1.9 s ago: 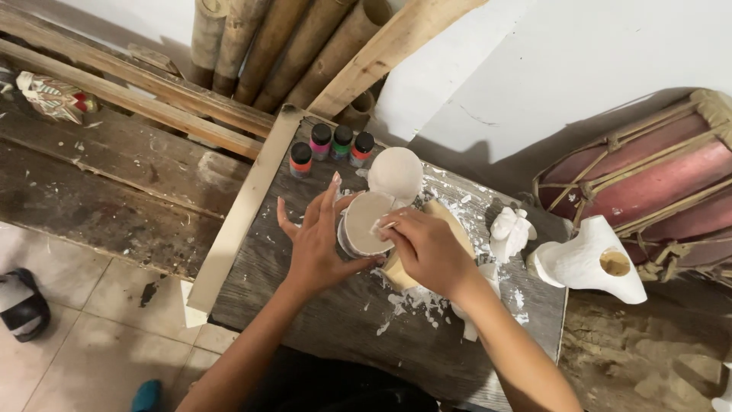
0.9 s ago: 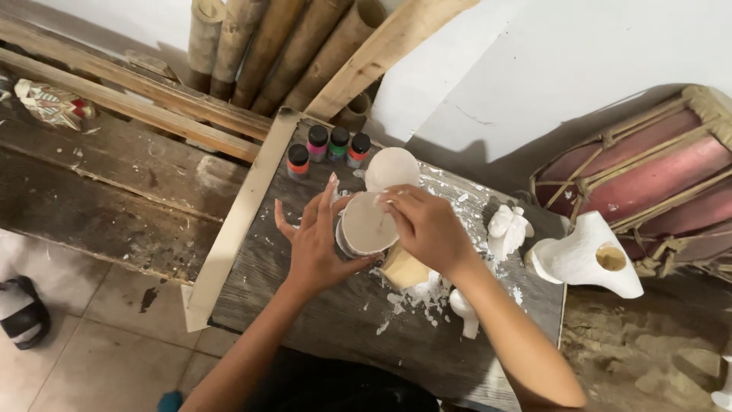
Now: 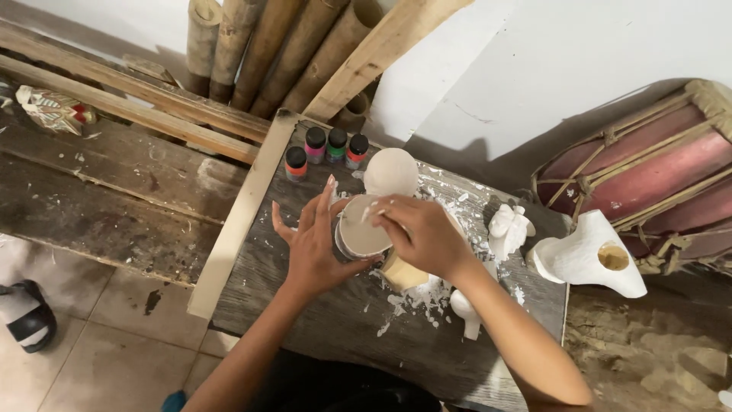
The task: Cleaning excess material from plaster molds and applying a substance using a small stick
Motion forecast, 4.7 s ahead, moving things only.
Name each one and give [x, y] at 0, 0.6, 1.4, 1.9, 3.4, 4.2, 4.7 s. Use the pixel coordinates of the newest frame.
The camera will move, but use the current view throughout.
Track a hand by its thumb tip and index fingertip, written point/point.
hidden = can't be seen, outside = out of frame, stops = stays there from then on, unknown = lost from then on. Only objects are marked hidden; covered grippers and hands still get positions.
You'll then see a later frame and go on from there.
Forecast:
thin wooden stick: [369, 213] [385, 203] [387, 206] [382, 221] [378, 206] [385, 205] [379, 201]
left hand: [378, 256]/[327, 180] [378, 256]/[327, 180] [344, 215]/[341, 210] [344, 201]/[341, 209] [337, 197]/[338, 206] [339, 195]/[337, 208] [347, 197]/[343, 205]
right hand: [375, 218]/[373, 221] [389, 210]/[388, 216] [390, 212]/[392, 219] [384, 222]/[383, 234] [377, 215]/[381, 219] stops

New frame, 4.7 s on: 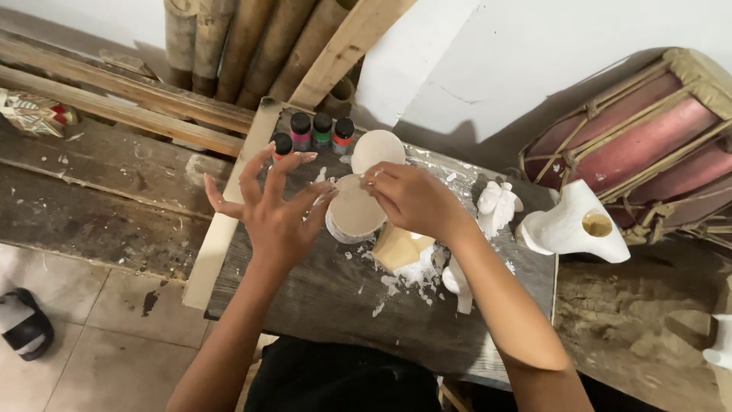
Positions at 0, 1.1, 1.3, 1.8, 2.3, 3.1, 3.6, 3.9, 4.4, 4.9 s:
thin wooden stick: [366, 187] [353, 189] [358, 201] [362, 201] [366, 189] [365, 184] [359, 186] [354, 193] [367, 206] [358, 186]
right hand: [366, 196]/[373, 202] [360, 200]/[362, 208] [359, 207]/[365, 216] [366, 201]/[368, 213] [368, 195]/[371, 204] [365, 194]/[370, 199] [367, 195]/[370, 199] [360, 197]/[365, 202] [368, 204]/[375, 213] [357, 194]/[366, 200]

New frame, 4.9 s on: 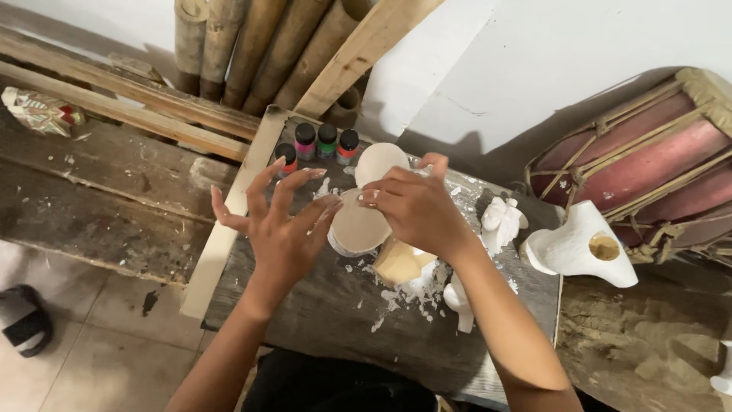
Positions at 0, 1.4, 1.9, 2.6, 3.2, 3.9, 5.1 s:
thin wooden stick: [364, 200] [377, 206] [368, 208] [375, 196] [374, 216] [364, 221] [366, 219]
right hand: [363, 209]/[372, 214] [377, 208]/[383, 215] [370, 213]/[376, 220] [378, 200]/[380, 204] [377, 216]/[386, 222] [370, 224]/[369, 228] [373, 222]/[369, 231]

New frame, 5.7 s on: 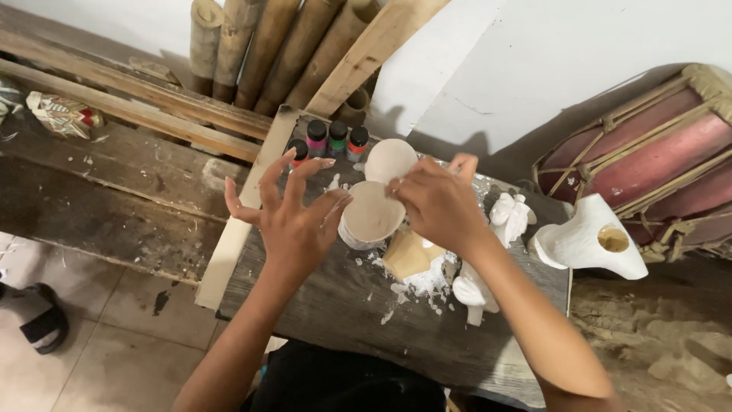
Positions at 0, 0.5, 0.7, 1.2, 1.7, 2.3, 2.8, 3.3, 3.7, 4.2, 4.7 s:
thin wooden stick: [389, 191] [373, 190] [383, 197] [374, 190] [371, 211] [390, 192] [413, 187] [413, 188] [412, 215] [407, 224] [406, 231]
plaster-coated white stick: [348, 198] [345, 194] [345, 197] [345, 197] [344, 196] [345, 199] [347, 201] [347, 206] [359, 229] [358, 236] [352, 233]
left hand: [340, 186]/[338, 201] [338, 185]/[336, 199] [334, 185]/[335, 201] [337, 184]/[334, 198] [337, 186]/[335, 201] [335, 188]/[335, 202] [337, 192]/[337, 202] [333, 199]/[327, 205] [349, 243]/[344, 242] [349, 255]/[344, 257] [349, 248]/[347, 253]
right hand: [393, 196]/[395, 206] [382, 195]/[381, 200] [389, 205]/[385, 208] [379, 193]/[378, 197] [368, 212]/[368, 216] [400, 193]/[393, 196] [434, 178]/[427, 179] [437, 183]/[430, 181] [440, 219]/[431, 221] [435, 232]/[427, 235] [434, 242]/[426, 242]

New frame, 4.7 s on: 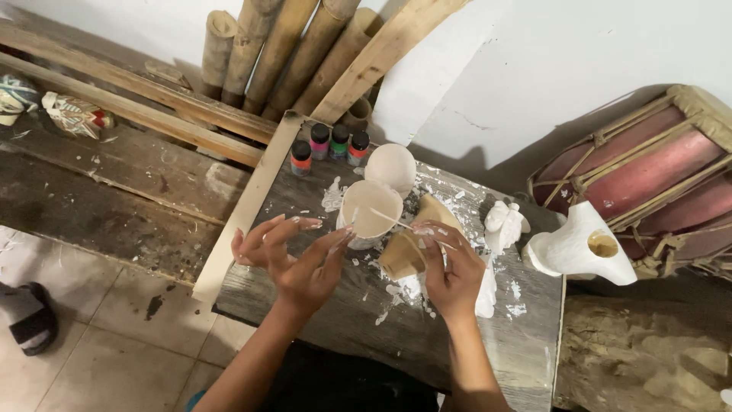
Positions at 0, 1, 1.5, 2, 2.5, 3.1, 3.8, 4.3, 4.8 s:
thin wooden stick: [404, 224] [406, 224] [413, 220] [420, 219] [390, 191] [386, 210] [385, 216] [375, 215] [383, 219]
plaster-coated white stick: [352, 220] [359, 214] [362, 215] [364, 218] [346, 220] [343, 203] stops
left hand: [350, 233]/[347, 239] [343, 226]/[342, 231] [342, 234]/[338, 238] [344, 241]/[342, 248] [342, 220]/[339, 226] [338, 196]/[332, 208] [338, 198]/[333, 207] stops
right hand: [430, 236]/[423, 235] [428, 235]/[416, 234] [431, 231]/[423, 229] [438, 230]/[432, 228] [389, 199]/[391, 198] [390, 210]/[387, 211] [385, 216]/[382, 219] [379, 212]/[379, 217] [388, 223]/[386, 227]

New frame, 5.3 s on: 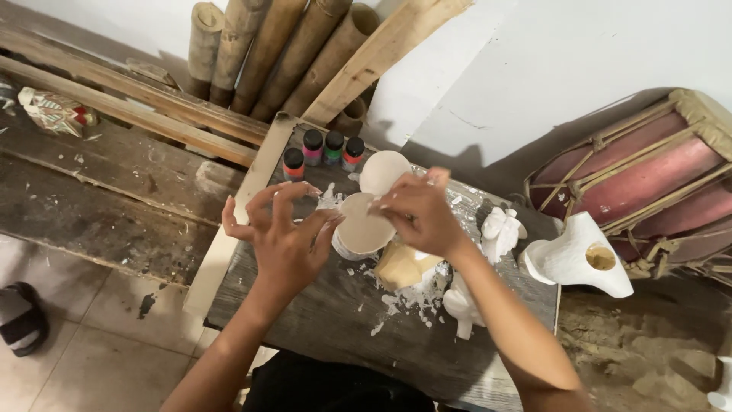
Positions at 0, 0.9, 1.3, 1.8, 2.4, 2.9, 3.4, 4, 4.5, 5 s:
thin wooden stick: [375, 209] [371, 188] [373, 176] stops
plaster-coated white stick: [340, 217] [341, 223] [348, 223] [359, 217] [356, 230] [437, 235] [456, 252] [472, 261] [480, 254] [454, 260]
left hand: [334, 213]/[327, 224] [337, 218]/[331, 227] [345, 221]/[338, 228] [350, 224]/[340, 208] [356, 273]/[324, 211] [369, 287]/[318, 239] [387, 287]/[358, 267] [391, 294]/[390, 282] [390, 295]/[394, 274] [392, 295]/[394, 275]
right hand: [378, 212]/[376, 216] [371, 196]/[370, 175] [380, 195]/[393, 175] [357, 229]/[357, 222] [358, 233]/[357, 235] [490, 232]/[481, 232] [504, 257]/[499, 257] [495, 274]/[493, 269] [511, 270]/[504, 270] [497, 268]/[488, 266]

